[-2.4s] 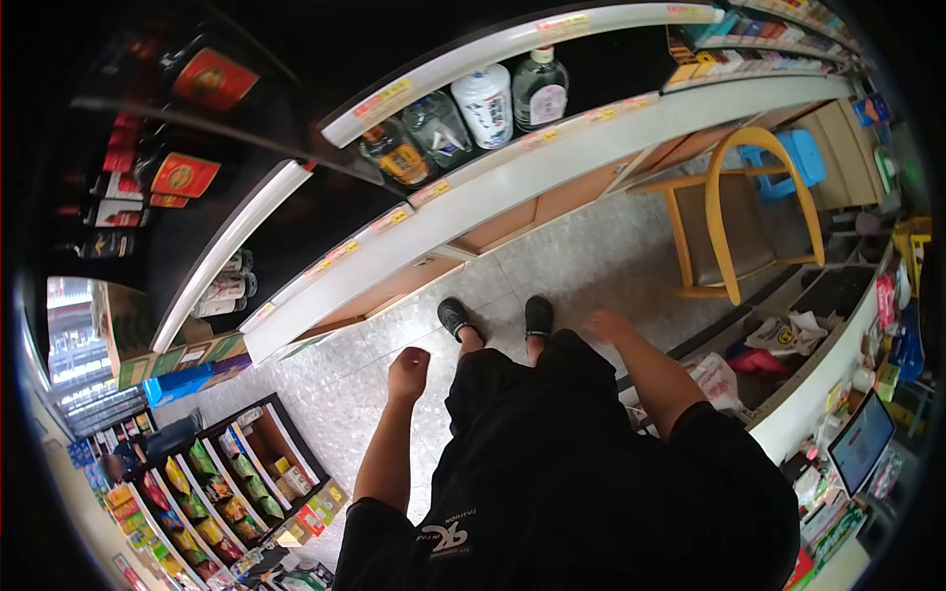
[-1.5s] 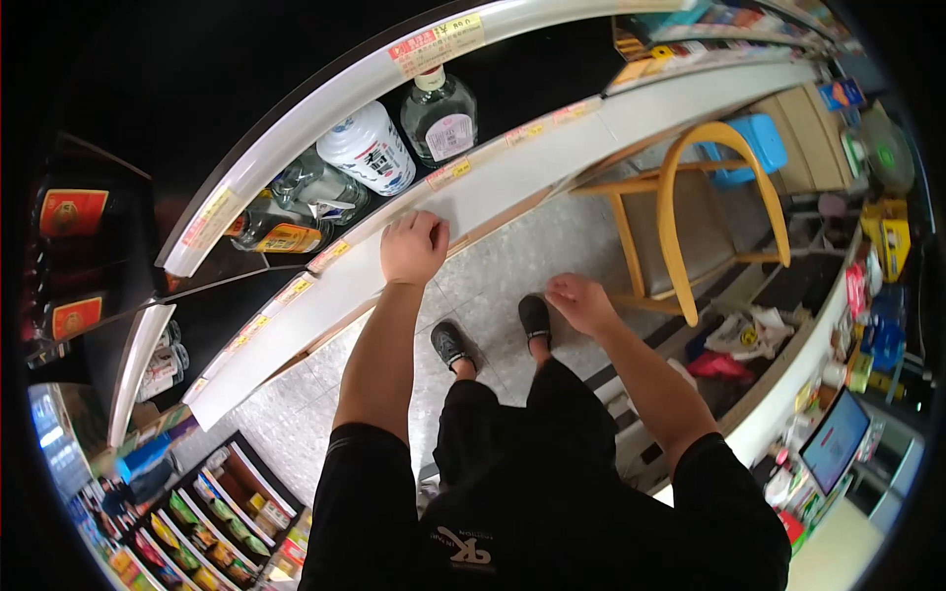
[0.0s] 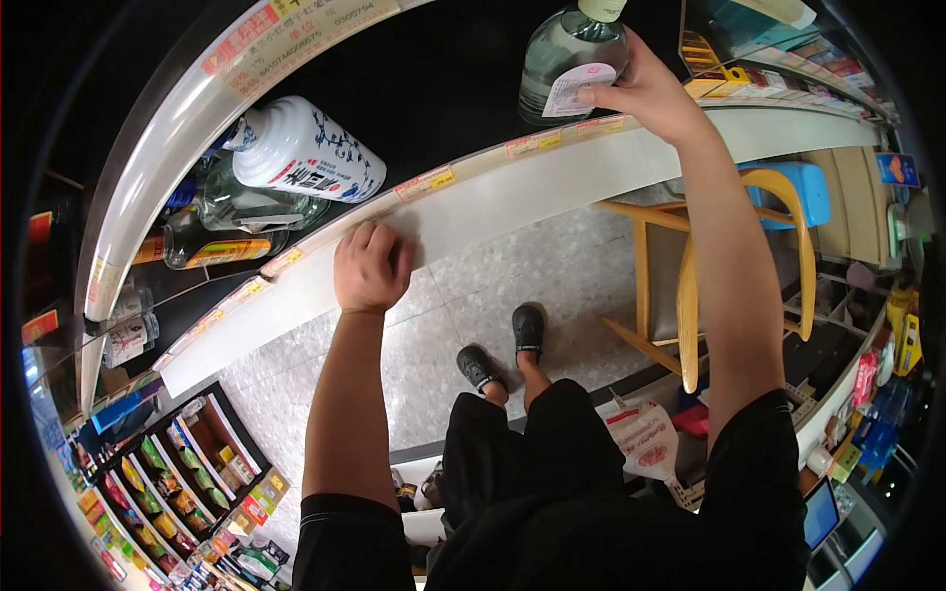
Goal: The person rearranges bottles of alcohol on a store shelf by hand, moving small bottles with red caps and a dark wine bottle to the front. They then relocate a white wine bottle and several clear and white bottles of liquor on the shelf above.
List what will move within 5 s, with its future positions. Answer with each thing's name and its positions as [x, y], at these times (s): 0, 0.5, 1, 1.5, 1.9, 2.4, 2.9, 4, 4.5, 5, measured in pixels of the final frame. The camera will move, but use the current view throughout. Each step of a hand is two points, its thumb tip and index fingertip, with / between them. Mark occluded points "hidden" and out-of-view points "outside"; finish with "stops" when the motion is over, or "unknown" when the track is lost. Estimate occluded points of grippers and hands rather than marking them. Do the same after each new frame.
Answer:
round clear bottle with pink-white label: [573, 66] [572, 83] [564, 86] [527, 99] [513, 90] [521, 83] stops
white bottle with blue floral pattern: [306, 152] [306, 152] [306, 152] [306, 152] [306, 152] [306, 152] [306, 152] [273, 112] [354, 157] [652, 239]
right hand: [582, 91]/[584, 30] [588, 56]/[591, 10] [572, 54]/[586, 16] [530, 67]/[543, 16] [522, 74]/outside [562, 62]/[639, 27] [271, 194]/[314, 69] [279, 147]/[301, 78] [344, 189]/[362, 134] [740, 310]/[733, 203]

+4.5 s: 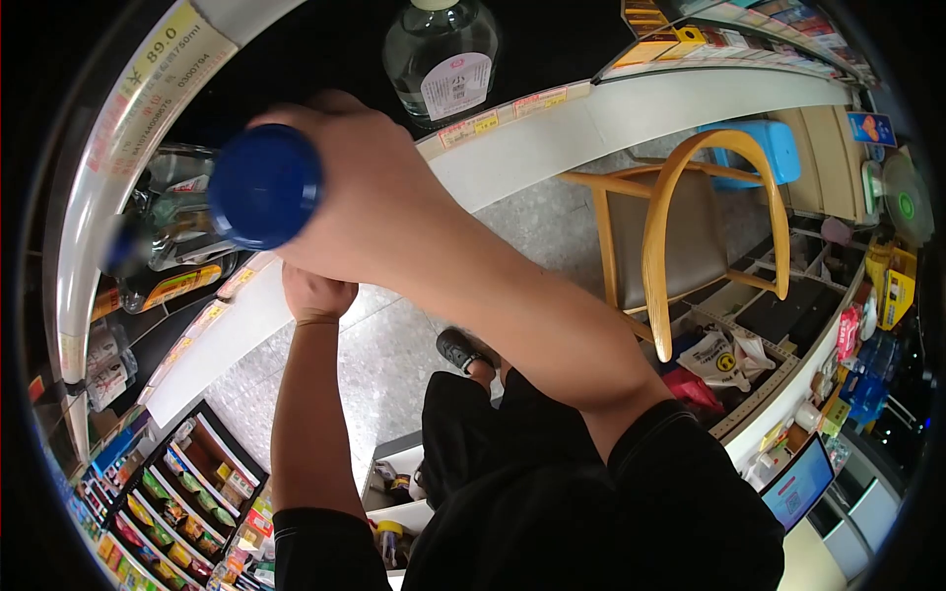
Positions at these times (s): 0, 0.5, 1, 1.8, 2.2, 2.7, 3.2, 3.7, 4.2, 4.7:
white bottle with blue floral pattern: [273, 177] [592, 227] [621, 68] [531, 52] [531, 39] [538, 31] stops
square clear bottle with blue cap: [177, 222] [177, 222] [177, 222] [177, 222] [177, 222] [177, 222] [177, 222] [177, 222] [206, 261] [216, 242]
left hand: [350, 253]/[335, 230] [349, 247]/[336, 248] [351, 246]/[336, 250] [351, 242]/[335, 249] [351, 242]/[335, 248] [352, 246]/[338, 243] [352, 243]/[335, 243] [352, 243]/[336, 242] stops
right hand: [260, 220]/[271, 157] [690, 310]/[681, 181] [653, 73]/[667, 26] outside outside outside outside [215, 204]/[201, 160] [193, 263]/[162, 177] [206, 242]/[198, 180]

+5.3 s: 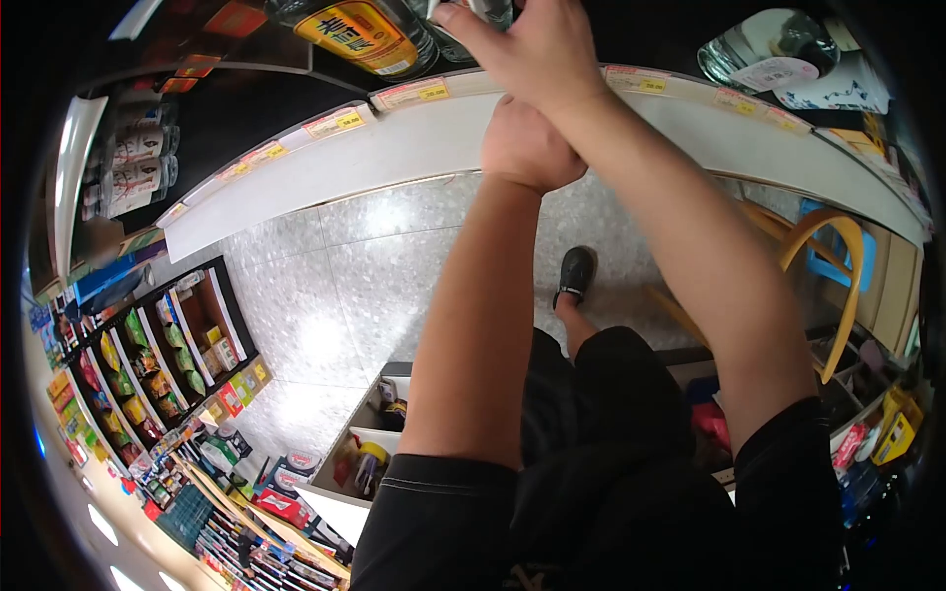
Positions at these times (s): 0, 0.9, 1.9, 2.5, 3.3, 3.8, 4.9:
square clear bottle with blue cap: [470, 22] outside [586, 30] [634, 8] [629, 10] stops
left hand: [593, 133]/[580, 104] [551, 106]/[562, 113] [588, 128]/[575, 121] stops
right hand: [444, 5]/outside [437, 13]/outside outside outside outside outside [654, 25]/outside

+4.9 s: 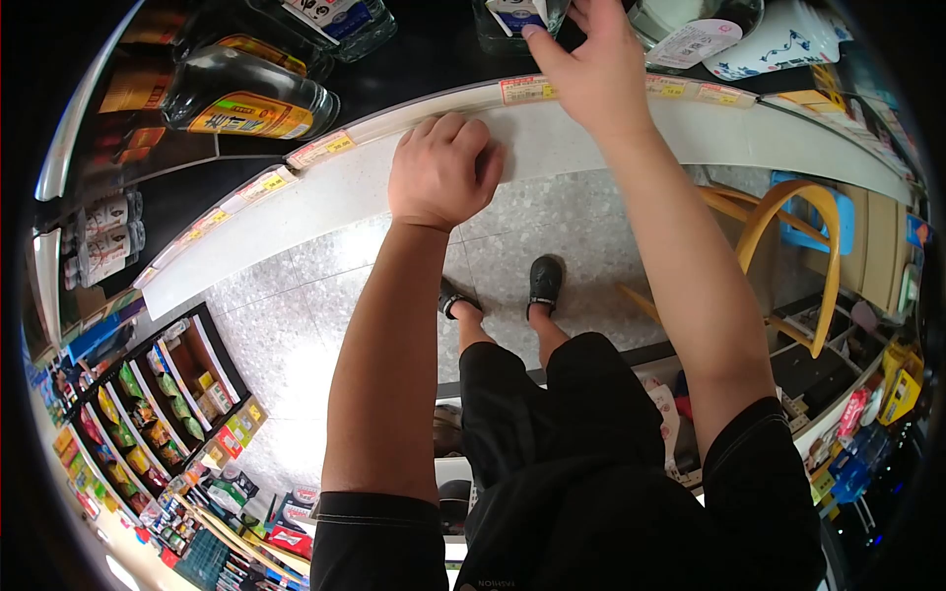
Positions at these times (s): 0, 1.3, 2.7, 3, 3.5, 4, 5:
square clear bottle with blue cap: [519, 21] [516, 16] outside stops
square clear bottle with blue cap: [337, 21] [337, 21] [337, 21] [337, 21] [362, 5] outside outside
left hand: [495, 148]/[480, 146] [495, 150]/[479, 150] outside outside unknown
right hand: [536, 24]/outside [667, 135]/[668, 126] [721, 140]/[706, 162] stops

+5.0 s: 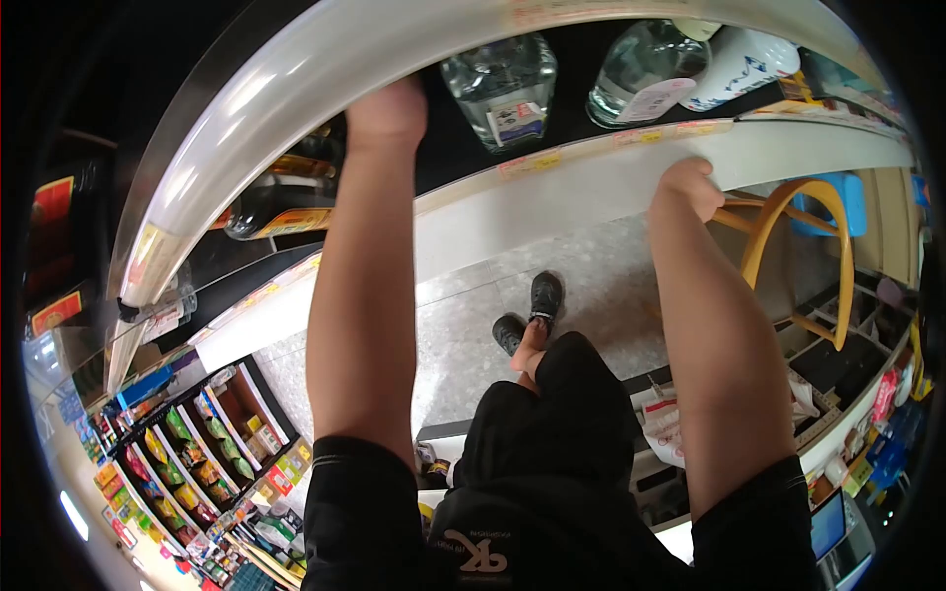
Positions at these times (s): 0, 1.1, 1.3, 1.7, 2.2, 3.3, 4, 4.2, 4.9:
liquor bottle with yellow label: [281, 210] [281, 210] [281, 210] [281, 210] [281, 210] [281, 210] [308, 211] [309, 210] [327, 217]
left hand: [360, 20]/[361, 3] [415, 16]/[433, 2] [420, 16]/[441, 4] [422, 15]/[449, 7] [369, 283]/[364, 278] [257, 305]/[264, 299] stops
right hand: [705, 168]/[699, 194] [708, 172]/[698, 191] [711, 174]/[699, 192] [710, 173]/[696, 188] [708, 165]/[695, 177] [476, 253]/[483, 218] [327, 226]/[334, 169] [329, 225]/[332, 173] [389, 218]/[379, 211]

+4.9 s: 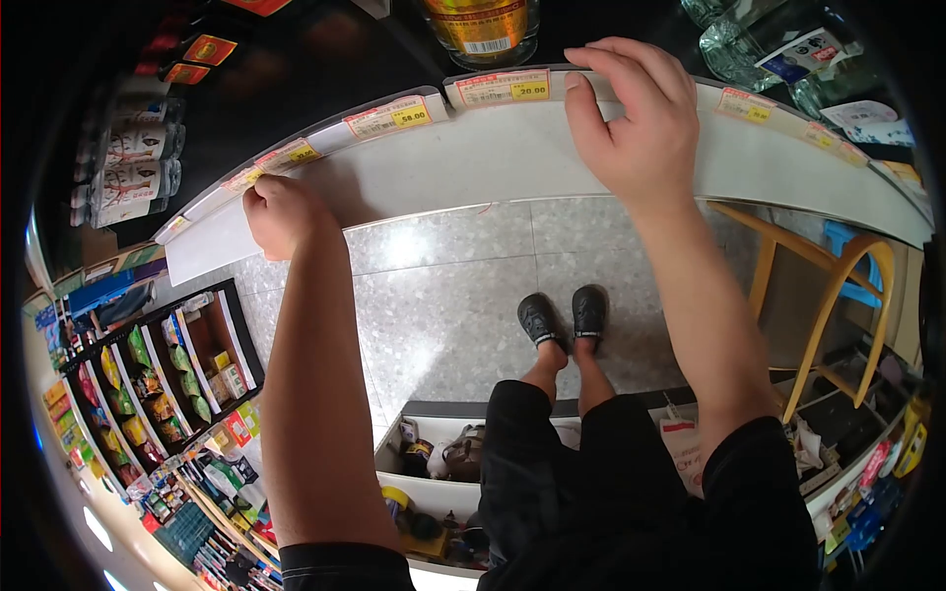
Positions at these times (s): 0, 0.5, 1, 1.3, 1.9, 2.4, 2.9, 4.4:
liquor bottle with yellow label: [482, 24] [482, 24] [482, 24] [482, 24] outside outside outside outside
right hand: [580, 76]/[578, 55] [583, 68]/[577, 58] [576, 75]/[585, 37] [557, 61]/outside [472, 34]/outside [472, 19]/outside [548, 33]/outside outside

